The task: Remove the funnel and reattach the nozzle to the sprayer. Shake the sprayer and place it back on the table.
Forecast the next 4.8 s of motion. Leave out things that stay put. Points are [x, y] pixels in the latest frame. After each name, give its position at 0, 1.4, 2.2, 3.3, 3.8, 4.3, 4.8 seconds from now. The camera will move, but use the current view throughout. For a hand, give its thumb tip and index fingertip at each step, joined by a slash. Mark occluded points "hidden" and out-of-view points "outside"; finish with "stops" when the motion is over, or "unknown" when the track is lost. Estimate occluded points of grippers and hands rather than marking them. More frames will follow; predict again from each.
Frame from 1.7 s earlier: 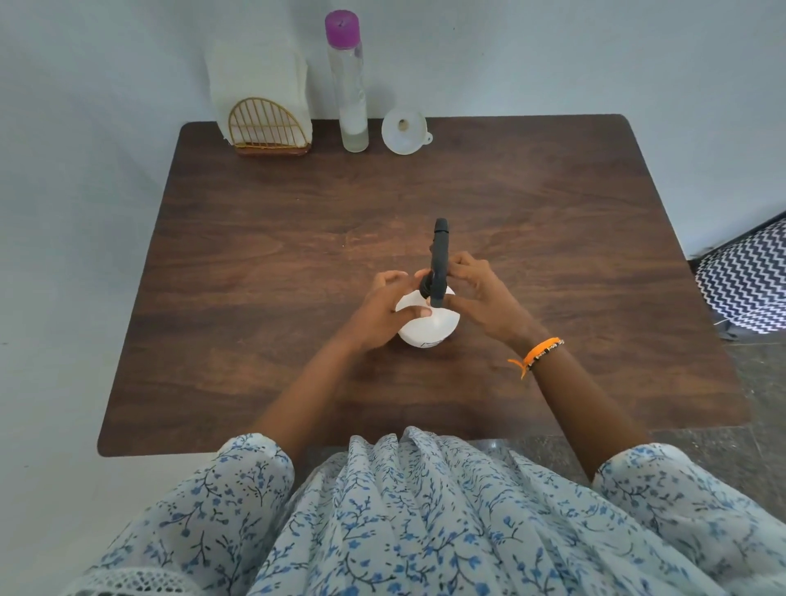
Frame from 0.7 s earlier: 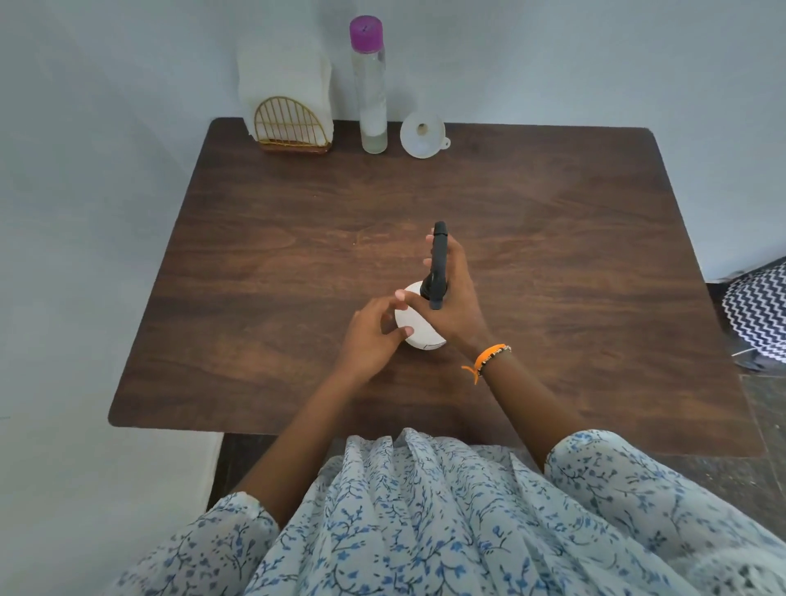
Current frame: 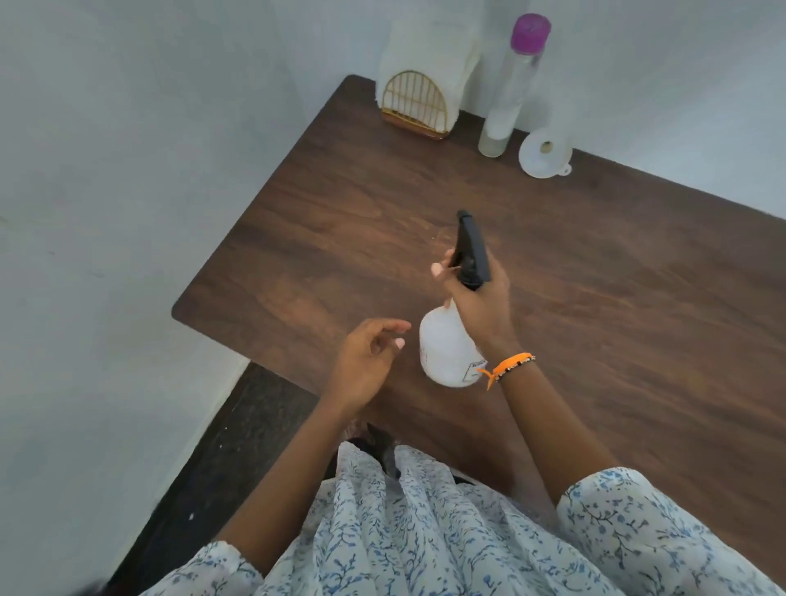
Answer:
white spray bottle with black nozzle: [454, 322] [479, 388] [534, 400] [635, 208] [628, 161] [629, 157] [634, 158]
left hand: [401, 337]/[411, 323] [431, 325]/[439, 328] [485, 347]/[494, 349] [582, 233]/[591, 233] [566, 204]/[575, 204] [561, 206]/[571, 206] [568, 206]/[579, 204]
right hand: [435, 265]/[447, 260] [495, 311]/[489, 325] [560, 320]/[545, 335] [641, 161]/[663, 181] [634, 133]/[651, 127] [632, 124]/[651, 123] [634, 163]/[648, 164]

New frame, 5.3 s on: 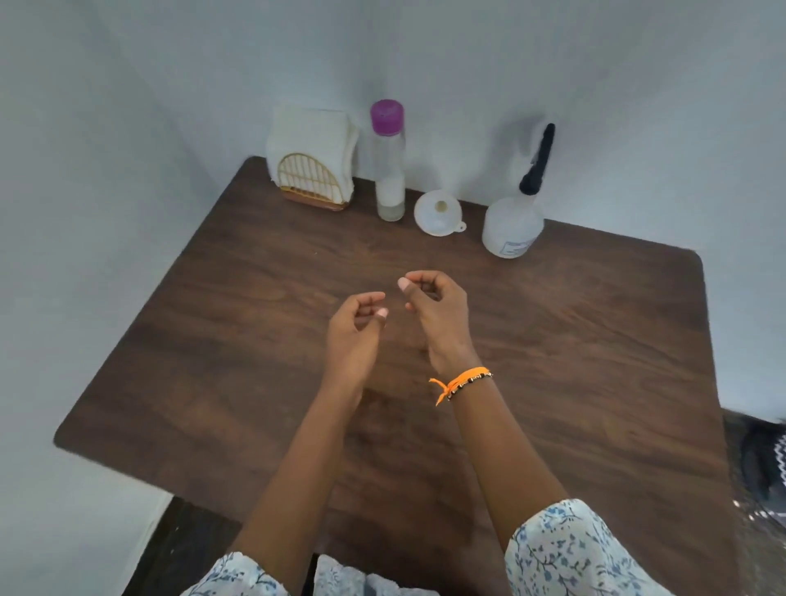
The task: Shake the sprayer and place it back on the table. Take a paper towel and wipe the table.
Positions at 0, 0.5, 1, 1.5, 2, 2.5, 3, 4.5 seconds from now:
white paper towel: hidden hidden hidden [307, 141] [300, 135] [293, 122] [279, 177] [198, 374]
left hand: [382, 311]/[388, 294] [280, 235]/[281, 218] [262, 176]/[264, 163] [275, 170]/[281, 159] [287, 164]/[292, 155] [272, 166]/[275, 156] [243, 190]/[261, 198] [164, 434]/[172, 418]
right hand: [401, 281]/[405, 280] [310, 202]/[308, 203] [334, 137]/[345, 119] [345, 130]/[349, 127] [341, 123]/[344, 120] [333, 106]/[327, 93] [298, 168]/[293, 164] [185, 422]/[180, 391]

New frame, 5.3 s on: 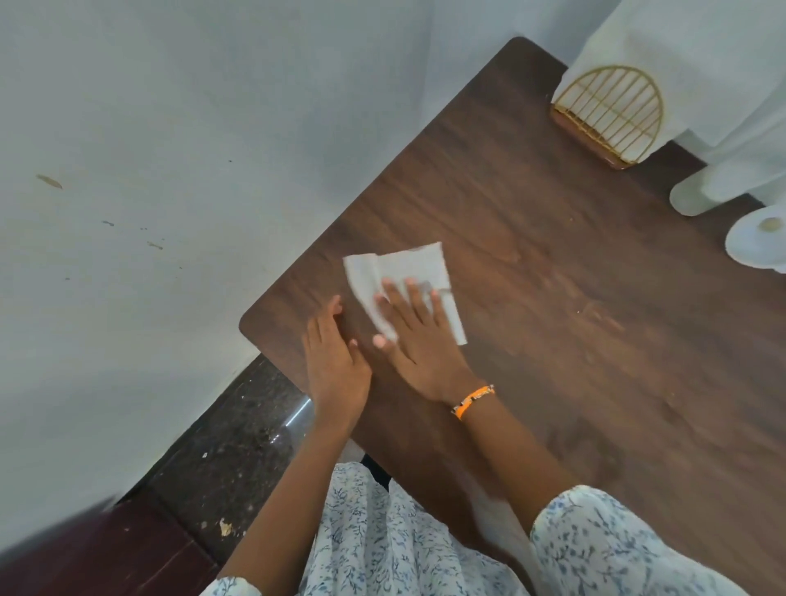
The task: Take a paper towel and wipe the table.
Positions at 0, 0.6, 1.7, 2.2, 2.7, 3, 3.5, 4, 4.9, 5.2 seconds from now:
white paper towel: [405, 283] [460, 219] [471, 191] [508, 211] [511, 150] [420, 170] [457, 140] [570, 170] [393, 190] [447, 217]
left hand: [348, 344]/[336, 298] [373, 306]/[371, 264] [426, 284]/[383, 230] [426, 285]/[385, 230] [442, 285]/[400, 218] [442, 289]/[400, 221] [441, 298]/[400, 226] [441, 287]/[399, 218] [408, 306]/[352, 237] [405, 304]/[352, 236]
right hand: [376, 331]/[382, 292] [450, 237]/[446, 212] [487, 192]/[485, 178] [475, 235]/[512, 202] [492, 181]/[514, 147] [406, 205]/[416, 169] [428, 174]/[457, 144] [537, 197]/[570, 177] [379, 233]/[390, 194] [464, 245]/[443, 205]

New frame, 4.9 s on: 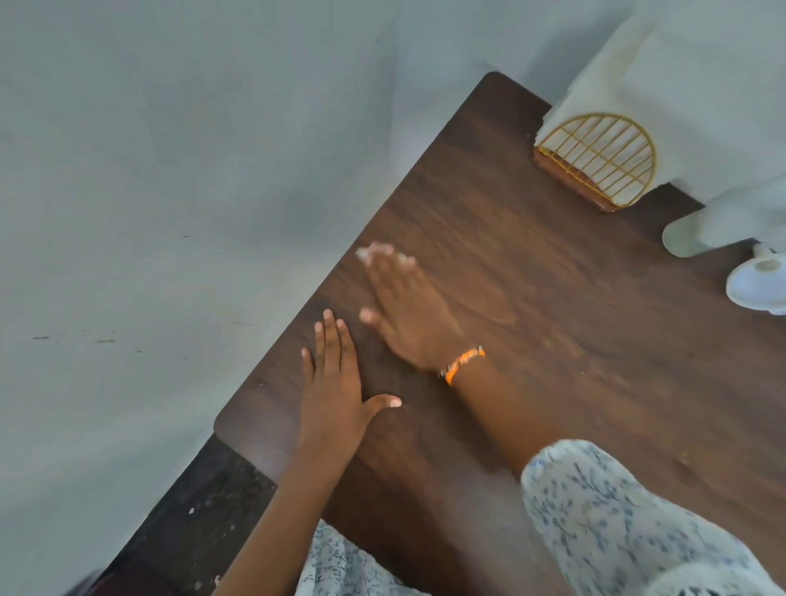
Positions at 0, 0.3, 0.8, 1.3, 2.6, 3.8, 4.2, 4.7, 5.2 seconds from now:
white paper towel: [375, 256] [435, 281] [463, 249] [450, 285] [449, 168] [418, 373] [434, 312] [364, 384] [297, 430]
left hand: [402, 386]/[333, 315] [399, 382]/[333, 312] [399, 382]/[334, 314] [398, 382]/[334, 311] [402, 386]/[333, 313] [361, 528]/[258, 453] [352, 522]/[254, 467] stops
right hand: [364, 307]/[371, 258] [457, 312]/[430, 267] [454, 246]/[464, 213] [428, 318]/[439, 274] [420, 193]/[439, 157] [384, 425]/[403, 374] [407, 363]/[421, 309] [355, 453]/[344, 393] [305, 497]/[289, 437]

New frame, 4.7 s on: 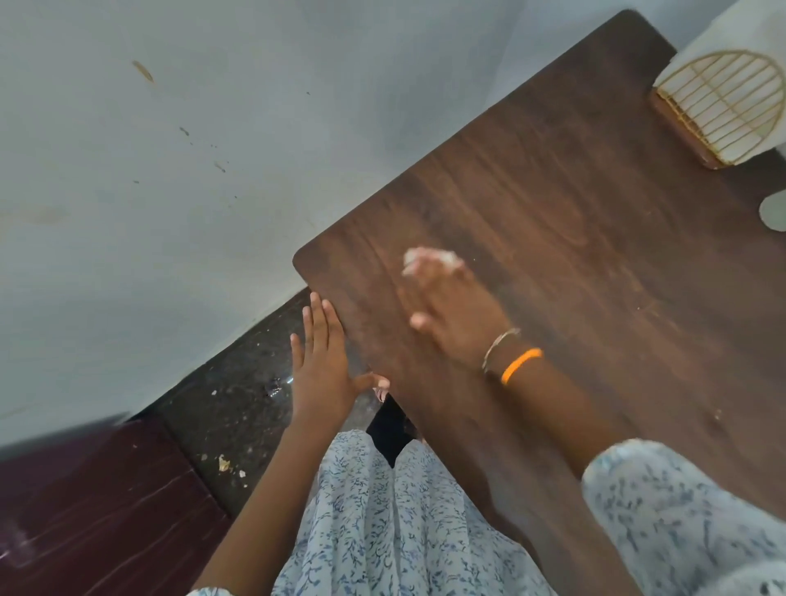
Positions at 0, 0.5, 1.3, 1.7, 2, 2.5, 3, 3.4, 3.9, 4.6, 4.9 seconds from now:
white paper towel: [431, 259] [363, 282] [438, 161] [354, 306] [414, 338] [439, 321] [562, 239] [417, 322] [383, 310] [485, 315] [629, 233]
left hand: [391, 375]/[320, 299] [394, 372]/[321, 299] [395, 373]/[318, 300] [381, 370]/[322, 313] [420, 420]/[346, 344] [420, 416]/[351, 345] [428, 427]/[352, 346] [422, 417]/[352, 345] [424, 419]/[350, 344] [453, 427]/[390, 335] [495, 424]/[455, 325]
right hand: [409, 314]/[409, 267] [358, 335]/[352, 290] [409, 194]/[430, 157] [342, 359]/[341, 311] [408, 397]/[399, 348] [411, 375]/[417, 327] [530, 262]/[550, 231] [402, 375]/[400, 332] [373, 367]/[369, 313] [461, 363]/[463, 318] [591, 245]/[612, 221]

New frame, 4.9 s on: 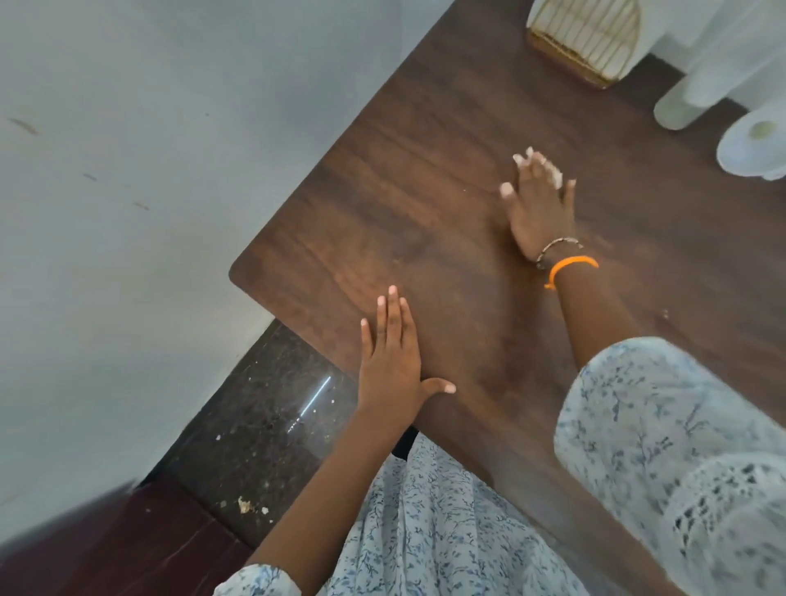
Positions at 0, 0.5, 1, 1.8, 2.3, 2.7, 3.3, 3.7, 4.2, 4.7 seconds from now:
white paper towel: [540, 166] [549, 132] [546, 112] [522, 201] [545, 230] [626, 267] [582, 325] [498, 317] [602, 261] [655, 221]
left hand: [458, 377]/[396, 293] [463, 354]/[414, 268] [479, 371]/[440, 268] [483, 364]/[442, 266] [488, 381]/[453, 278] [507, 420]/[489, 314] [505, 420]/[491, 314] [510, 417]/[467, 317] [507, 416]/[457, 322] [506, 397]/[437, 300]
right hand: [508, 187]/[524, 161] [523, 156]/[536, 127] [513, 134]/[529, 106] [482, 234]/[498, 200] [547, 266]/[529, 225] [628, 277]/[625, 260] [588, 335]/[580, 325] [505, 328]/[499, 327] [619, 267]/[615, 247] [661, 228]/[654, 215]

